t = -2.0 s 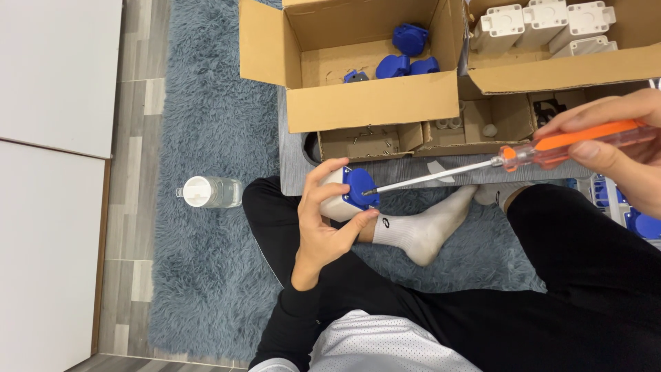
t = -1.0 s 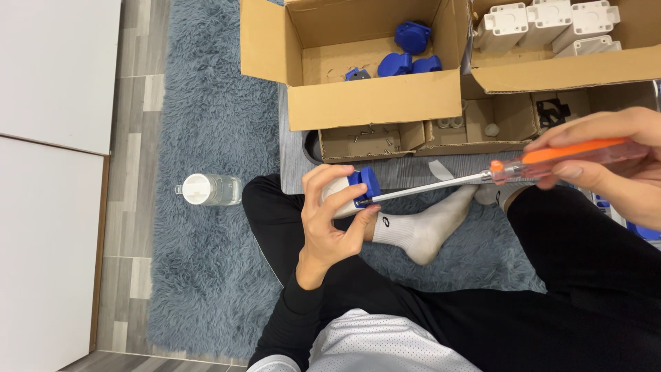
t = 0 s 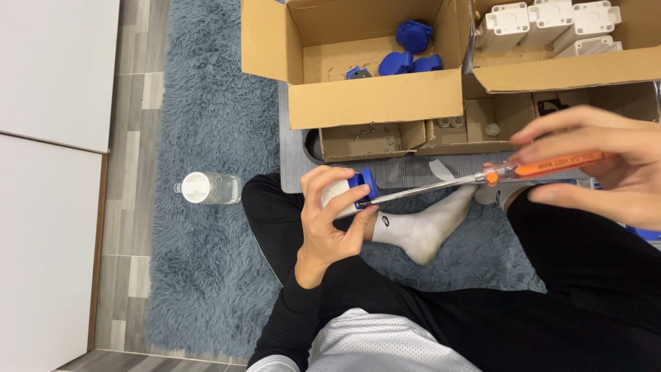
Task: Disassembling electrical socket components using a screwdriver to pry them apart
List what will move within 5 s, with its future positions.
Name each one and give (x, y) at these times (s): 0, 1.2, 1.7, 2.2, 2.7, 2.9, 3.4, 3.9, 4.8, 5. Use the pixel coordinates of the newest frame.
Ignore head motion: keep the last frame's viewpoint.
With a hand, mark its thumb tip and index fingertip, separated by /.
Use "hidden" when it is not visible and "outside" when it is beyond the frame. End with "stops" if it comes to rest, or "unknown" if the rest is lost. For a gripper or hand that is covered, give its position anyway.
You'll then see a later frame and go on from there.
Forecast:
orange-handled screwdriver: (504, 173) (505, 170) (508, 166) (506, 166) (499, 170) (492, 178) (490, 185) (487, 185) (494, 170) (493, 165)
blue socket cover with black terminal core: (365, 186) (366, 185) (369, 186) (368, 187) (368, 188) (374, 196) (392, 218) (383, 211) (375, 182) (379, 179)
white socket housing: (338, 196) (340, 196) (343, 197) (342, 197) (344, 198) (350, 205) (368, 222) (361, 214) (355, 189) (360, 186)
left hand: (373, 209)/(368, 190) (376, 208)/(370, 189) (378, 210)/(373, 190) (377, 211)/(372, 190) (374, 209)/(369, 192) (373, 213)/(369, 198) (383, 231)/(385, 213) (378, 222)/(377, 208) (375, 200)/(372, 187) (379, 197)/(378, 185)
right hand: (543, 196)/(526, 160) (550, 171)/(528, 138) (542, 185)/(531, 143) (548, 177)/(535, 148) (541, 180)/(524, 160) (524, 166)/(511, 160) (511, 196)/(500, 160) (518, 194)/(503, 169) (525, 168)/(516, 154) (531, 174)/(517, 164)

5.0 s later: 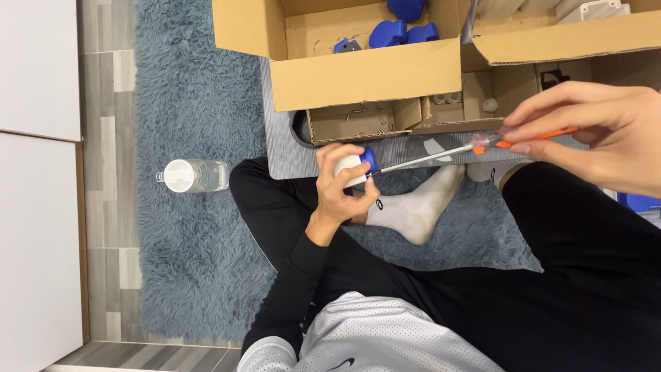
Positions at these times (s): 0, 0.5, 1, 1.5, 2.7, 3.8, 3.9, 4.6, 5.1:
orange-handled screwdriver: (487, 143) (490, 137) (500, 137) (532, 106) (502, 142) (491, 146) stops
blue socket cover with black terminal core: (369, 161) (378, 155) (374, 150) (378, 154) (371, 163) (384, 166) stops
white socket housing: (349, 169) (361, 165) (362, 157) (364, 163) (353, 175) (367, 183) stops
left hand: (369, 180)/(368, 167) (379, 174)/(381, 167) (382, 168)/(385, 165) (360, 150)/(360, 147) (375, 188)/(346, 172) (388, 186)/(377, 165) (389, 186)/(378, 166) stops
right hand: (526, 151)/(512, 140) (529, 146)/(516, 145) (536, 146)/(525, 141) (581, 108)/(594, 81) (555, 138)/(554, 110) (526, 149)/(524, 125) (525, 150)/(522, 126) (527, 144)/(526, 117) (529, 139)/(529, 114)

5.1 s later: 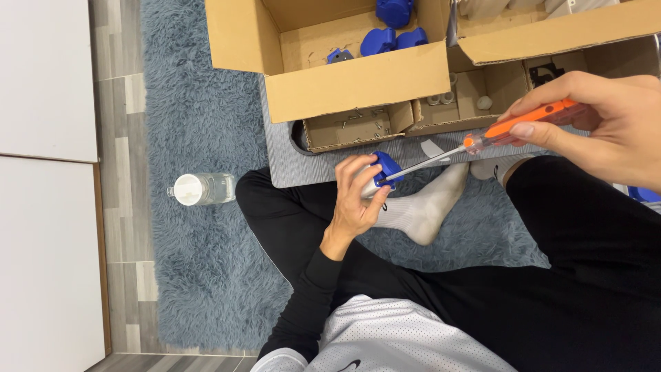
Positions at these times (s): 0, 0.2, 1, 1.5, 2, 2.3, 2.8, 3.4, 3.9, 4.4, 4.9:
right hand: (523, 133)/(521, 108) (524, 133)/(522, 108) (519, 131)/(520, 112) (517, 147)/(513, 121) (512, 128)/(512, 134) (519, 150)/(506, 129) (511, 146)/(504, 128) (519, 146)/(510, 124) (513, 145)/(508, 130) (510, 136)/(509, 126) (509, 167)/(495, 123)

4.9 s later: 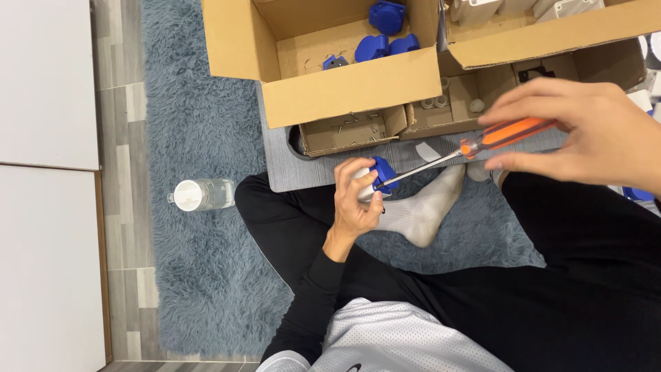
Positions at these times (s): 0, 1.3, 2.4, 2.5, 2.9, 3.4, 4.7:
orange-handled screwdriver: (474, 147) (479, 158) (477, 165) (478, 163) (475, 158) (475, 153) (486, 152)
left hand: (381, 192)/(378, 174) (382, 204)/(378, 188) (379, 192)/(377, 180) (379, 192)/(377, 180) (380, 191)/(376, 180) (382, 190)/(378, 180) (387, 189)/(382, 180)
right hand: (505, 168)/(490, 124) (514, 165)/(498, 156) (503, 156)/(493, 135) (504, 162)/(492, 135) (493, 180)/(481, 136) (504, 160)/(492, 142) (513, 147)/(506, 133)

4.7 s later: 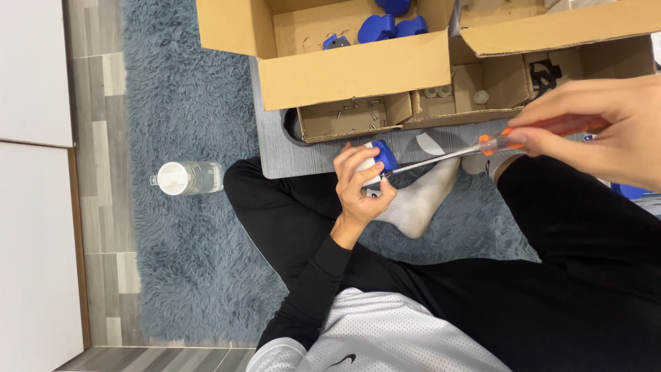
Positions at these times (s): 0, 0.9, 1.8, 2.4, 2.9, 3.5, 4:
orange-handled screwdriver: (494, 144) (497, 145) (479, 154) (426, 196) (453, 169) (484, 161) (467, 160)
blue socket cover with black terminal core: (383, 157) (388, 157) (374, 159) (355, 161) stops
white socket housing: (367, 167) (370, 166) (359, 172) (343, 174) (342, 174) (369, 169) (369, 169)
left hand: (385, 178)/(382, 169) (393, 179)/(393, 177) (376, 180)/(367, 177) (355, 181)/(347, 177) (347, 178)/(340, 178) (321, 148)/(315, 145) (366, 178)/(353, 164)
right hand: (522, 139)/(516, 124) (523, 152)/(519, 109) (518, 163)/(501, 157) (475, 221)/(440, 205) (475, 187)/(473, 177) (500, 176)/(497, 131) (468, 181)/(435, 132)

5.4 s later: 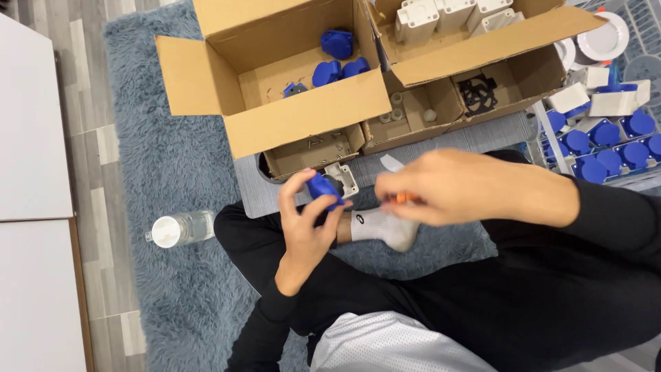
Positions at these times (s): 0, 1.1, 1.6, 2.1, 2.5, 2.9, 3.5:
orange-handled screwdriver: (399, 197) (469, 206) (619, 150) (622, 99) (626, 44) (559, 68) (456, 110)
blue socket cover with black terminal core: (324, 191) (408, 227) (394, 124) (320, 126) (340, 143) (317, 124) (315, 166)
left hand: (349, 201)/(337, 198) (415, 250)/(410, 181) (393, 145)/(402, 74) (264, 132)/(321, 51) (291, 121)/(344, 84) (264, 95)/(319, 62) (286, 149)/(323, 89)
right hand: (399, 210)/(391, 206) (429, 197)/(415, 190) (561, 149)/(571, 111) outside (632, 59)/outside (551, 73)/(534, 23) (491, 126)/(453, 106)

